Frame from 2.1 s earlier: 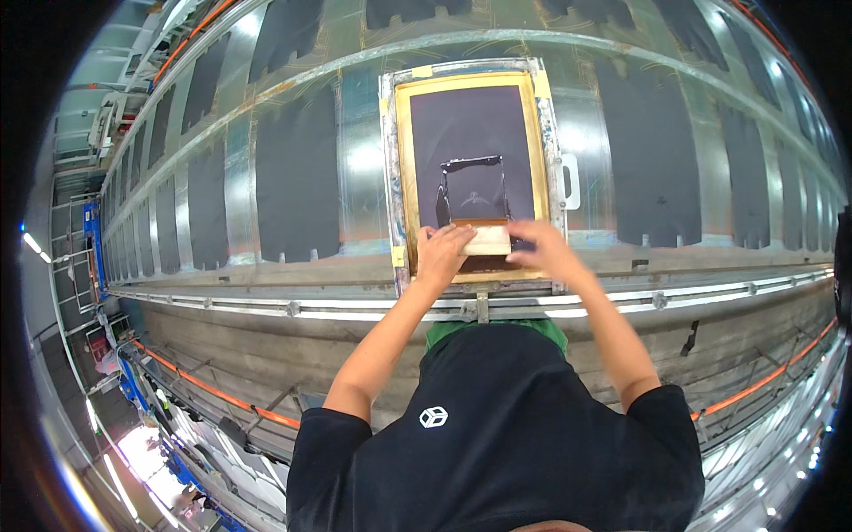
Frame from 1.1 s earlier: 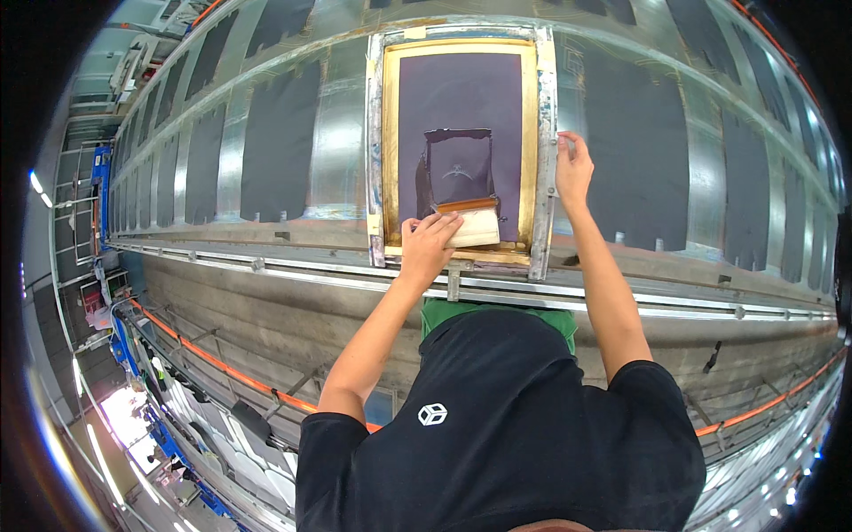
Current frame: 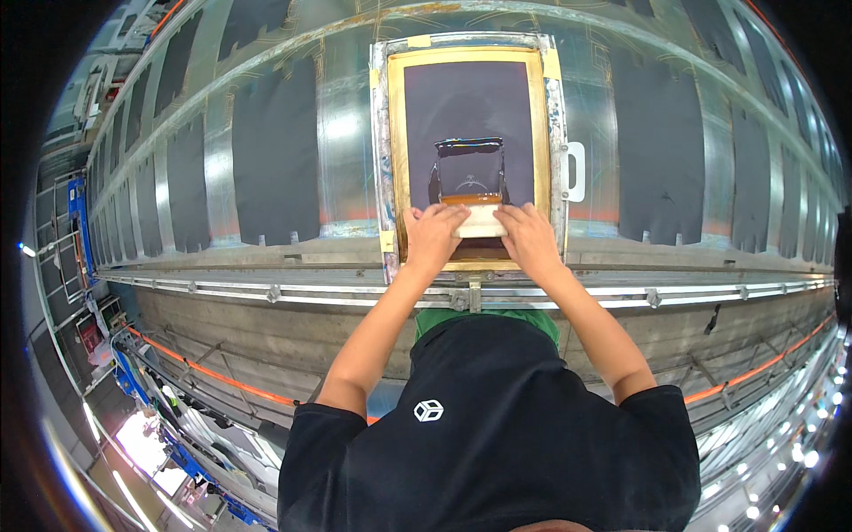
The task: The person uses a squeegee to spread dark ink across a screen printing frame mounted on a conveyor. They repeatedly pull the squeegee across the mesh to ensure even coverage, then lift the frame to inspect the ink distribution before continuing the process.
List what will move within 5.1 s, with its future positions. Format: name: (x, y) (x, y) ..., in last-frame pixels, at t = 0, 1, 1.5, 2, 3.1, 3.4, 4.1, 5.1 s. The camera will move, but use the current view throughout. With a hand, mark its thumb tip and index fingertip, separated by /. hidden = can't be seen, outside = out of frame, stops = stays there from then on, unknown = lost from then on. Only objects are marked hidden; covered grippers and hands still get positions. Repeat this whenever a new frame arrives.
wooden-handled squeegee: (475, 218) (473, 227) (362, 231) (306, 251) (290, 176) (301, 235) (295, 232) (215, 250)
yellow-edged screen printing frame: (469, 149) (469, 147) (350, 152) (304, 170) (294, 173) (294, 173) (297, 165) (212, 198)
left hand: (454, 229)/(467, 213) (454, 249)/(468, 221) (352, 256)/(353, 229) (297, 270)/(296, 248) (281, 185)/(285, 173) (292, 245)/(296, 230) (291, 252)/(286, 231) (212, 263)/(209, 248)
right hand: (508, 236)/(499, 213) (566, 134)/(569, 127) (441, 125)/(446, 120) (368, 144)/(374, 140) (306, 181)/(299, 165) (320, 248)/(312, 228) (357, 128)/(360, 123) (243, 182)/(249, 170)

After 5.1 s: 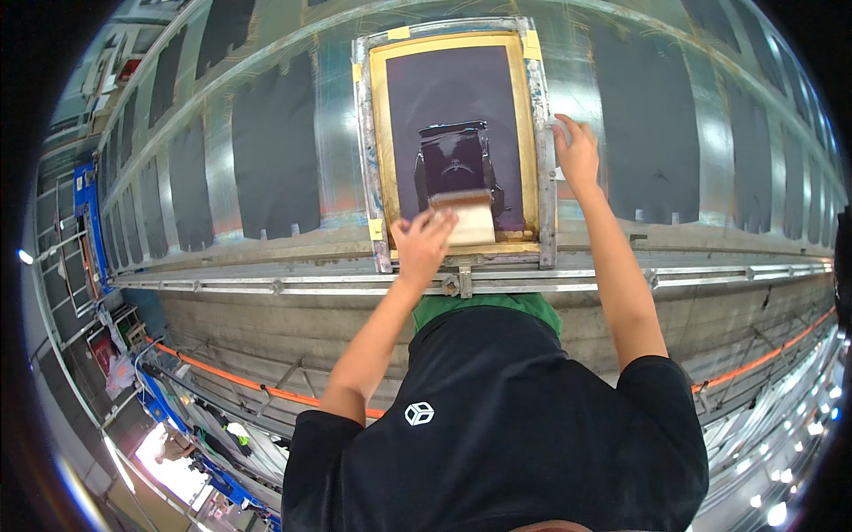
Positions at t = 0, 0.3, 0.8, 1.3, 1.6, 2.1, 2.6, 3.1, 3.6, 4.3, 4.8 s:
wooden-handled squeegee: (463, 219) (458, 134) (459, 163) (463, 216) (465, 215) (383, 223) (307, 241) (289, 175) (301, 207) (310, 224) (297, 234)
yellow-edged screen printing frame: (454, 140) (453, 140) (453, 140) (453, 140) (457, 136) (375, 139) (311, 160) (300, 165) (300, 165) (300, 165) (290, 164)
left hand: (443, 242)/(455, 216) (439, 147)/(447, 128) (436, 176)/(447, 156) (445, 228)/(453, 209) (446, 235)/(455, 208) (374, 246)/(373, 219) (301, 259)/(299, 237) (284, 187)/(289, 172) (294, 216)/(295, 201) (303, 238)/(302, 219) (292, 250)/(287, 229)
right hand: (553, 130)/(560, 117) (487, 149)/(479, 123) (490, 176)/(481, 153) (489, 229)/(487, 203) (555, 119)/(556, 113) (470, 103)/(472, 99) (370, 133)/(375, 130) (299, 180)/(294, 158) (320, 214)/(305, 198) (364, 162)/(373, 143) (351, 118)/(357, 115)

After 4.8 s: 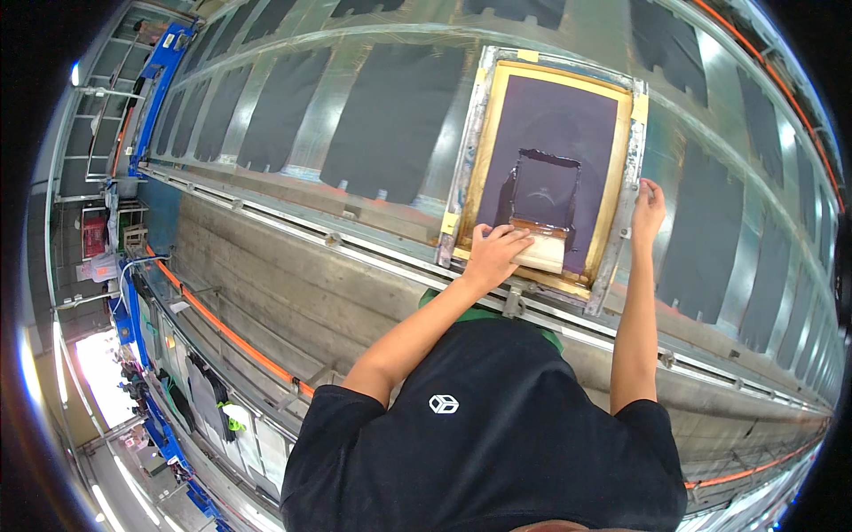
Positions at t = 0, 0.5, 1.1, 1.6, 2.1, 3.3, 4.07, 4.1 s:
wooden-handled squeegee: (537, 250) (391, 203) (390, 160) (382, 191) (395, 182) (290, 175) (285, 128) (287, 123)
yellow-edged screen printing frame: (549, 174) (408, 136) (384, 128) (384, 128) (384, 128) (303, 121) (288, 123) (288, 123)
left hand: (513, 261)/(529, 238) (373, 216)/(383, 194) (373, 168)/(385, 152) (366, 198)/(377, 184) (379, 188)/(392, 177) (279, 188)/(285, 169) (279, 136)/(286, 126) (280, 130)/(287, 122)
right hand: (642, 184)/(640, 182) (491, 140)/(494, 140) (412, 152)/(425, 122) (397, 209)/(394, 186) (415, 200)/(410, 180) (360, 113)/(365, 112) (292, 132)/(297, 115) (290, 132)/(294, 117)

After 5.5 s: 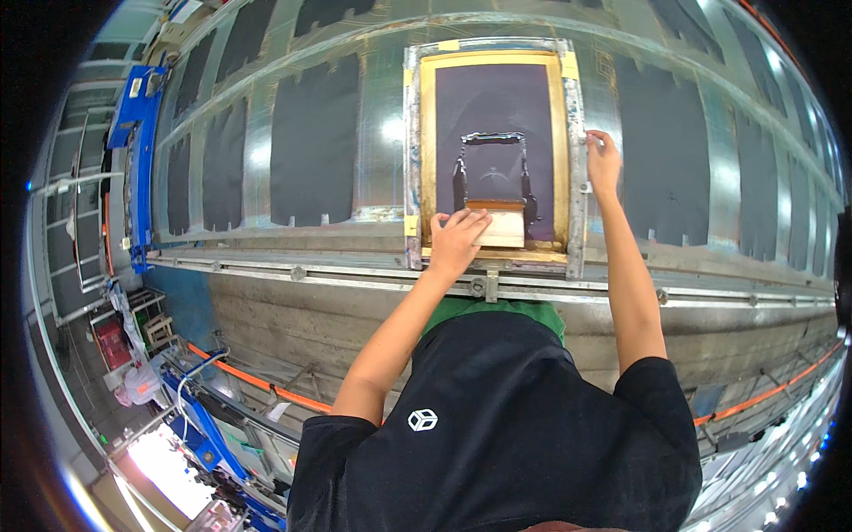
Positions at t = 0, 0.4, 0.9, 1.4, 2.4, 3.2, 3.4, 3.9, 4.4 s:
wooden-handled squeegee: (495, 226) (405, 226) (334, 238) (325, 161) (334, 221) (296, 225) (259, 228) (252, 242) (245, 188)
yellow-edged screen printing frame: (494, 153) (397, 147) (336, 162) (326, 161) (326, 161) (294, 165) (257, 176) (256, 176) (242, 179)
left hand: (476, 240)/(488, 216) (393, 247)/(396, 220) (324, 256)/(325, 234) (314, 171)/(321, 160) (325, 229)/(330, 215) (290, 242)/(290, 220) (254, 245)/(254, 227) (248, 253)/(247, 238) (239, 195)/(241, 186)
right hand: (590, 136)/(590, 132) (489, 120)/(491, 116) (402, 142)/(407, 137) (338, 175)/(337, 152) (350, 228)/(347, 209) (355, 133)/(361, 128) (300, 150)/(308, 146) (292, 157)/(298, 154) (254, 197)/(250, 182)

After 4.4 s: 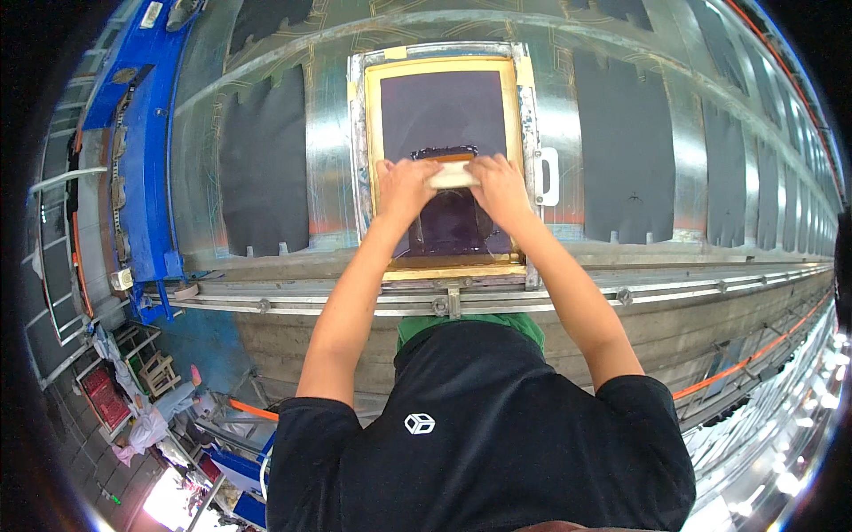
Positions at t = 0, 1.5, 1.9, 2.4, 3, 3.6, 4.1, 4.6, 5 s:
wooden-handled squeegee: (451, 174) (448, 246) (336, 252) (289, 264) (269, 184) (273, 201) (284, 250) (278, 250) (255, 250)
yellow-edged screen printing frame: (445, 160) (449, 163) (327, 169) (292, 182) (284, 183) stops
left hand: (433, 185)/(441, 170) (433, 267)/(439, 238) (327, 277)/(326, 250) (280, 285)/(278, 264) (258, 195)/(262, 179) (264, 212)/(267, 194) (271, 260)/(278, 245) (258, 263)/(267, 241) (246, 255)/(250, 238)
right hand: (474, 191)/(468, 167) (547, 132)/(549, 130) (413, 141)/(417, 136) (353, 155)/(358, 150) (284, 194)/(283, 169) (291, 203)/(289, 194) (302, 264)/(295, 244) (409, 266)/(412, 255) (409, 285)/(413, 282)

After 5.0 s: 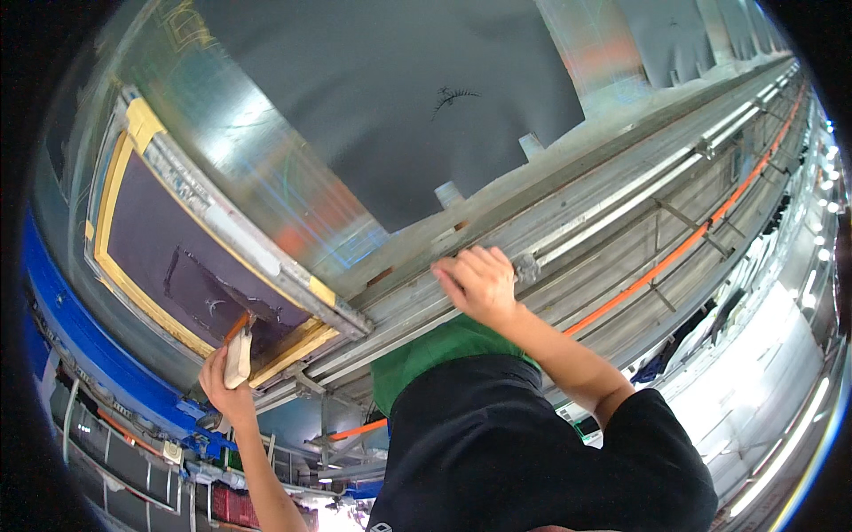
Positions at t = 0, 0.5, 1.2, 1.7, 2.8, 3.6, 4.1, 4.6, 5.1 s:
wooden-handled squeegee: (238, 354) (230, 369) (236, 350) (244, 340) (226, 371) (233, 362) (260, 329) (205, 307) (294, 303)
left hand: (236, 367)/(223, 349) (228, 379)/(219, 358) (232, 363)/(221, 346) (238, 358)/(226, 340) (224, 380)/(215, 359) (228, 376)/(219, 355) (263, 352)/(246, 338) (225, 316)/(199, 307) (311, 323)/(274, 310)
right hand: (439, 272)/(444, 267) (435, 291)/(437, 283) (439, 264)/(446, 263) (443, 250)/(450, 252) (439, 291)/(461, 302) (440, 281)/(459, 293) (366, 245)/(378, 242) (228, 173)/(229, 146) (235, 104)/(219, 88)

